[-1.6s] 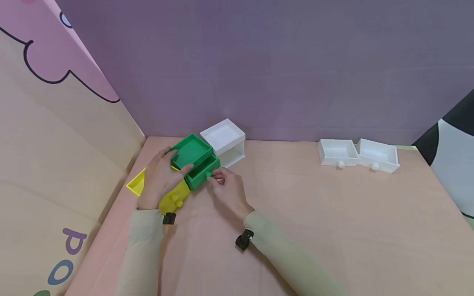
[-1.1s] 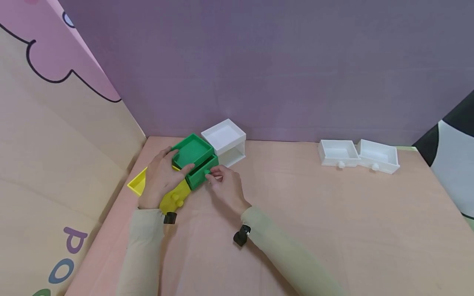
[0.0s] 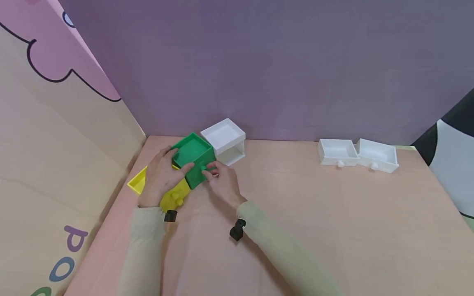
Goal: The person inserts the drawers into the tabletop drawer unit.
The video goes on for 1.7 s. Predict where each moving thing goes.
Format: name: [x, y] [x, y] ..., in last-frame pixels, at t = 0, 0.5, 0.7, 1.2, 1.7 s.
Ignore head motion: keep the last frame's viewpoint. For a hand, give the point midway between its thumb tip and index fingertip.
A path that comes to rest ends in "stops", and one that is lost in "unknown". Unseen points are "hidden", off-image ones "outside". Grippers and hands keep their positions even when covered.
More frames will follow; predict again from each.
left hand: [195, 156] [199, 152] [204, 148] [216, 147] [222, 143]
right hand: [215, 169] [230, 176] [238, 176] [255, 177] [278, 175]

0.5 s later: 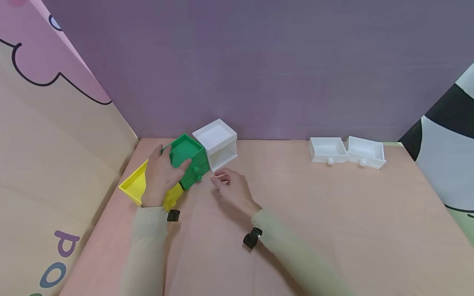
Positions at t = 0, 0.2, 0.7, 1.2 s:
left hand: [191, 153] [196, 149] [208, 147] [214, 143]
right hand: [222, 176] [230, 176] [247, 176] [270, 174]

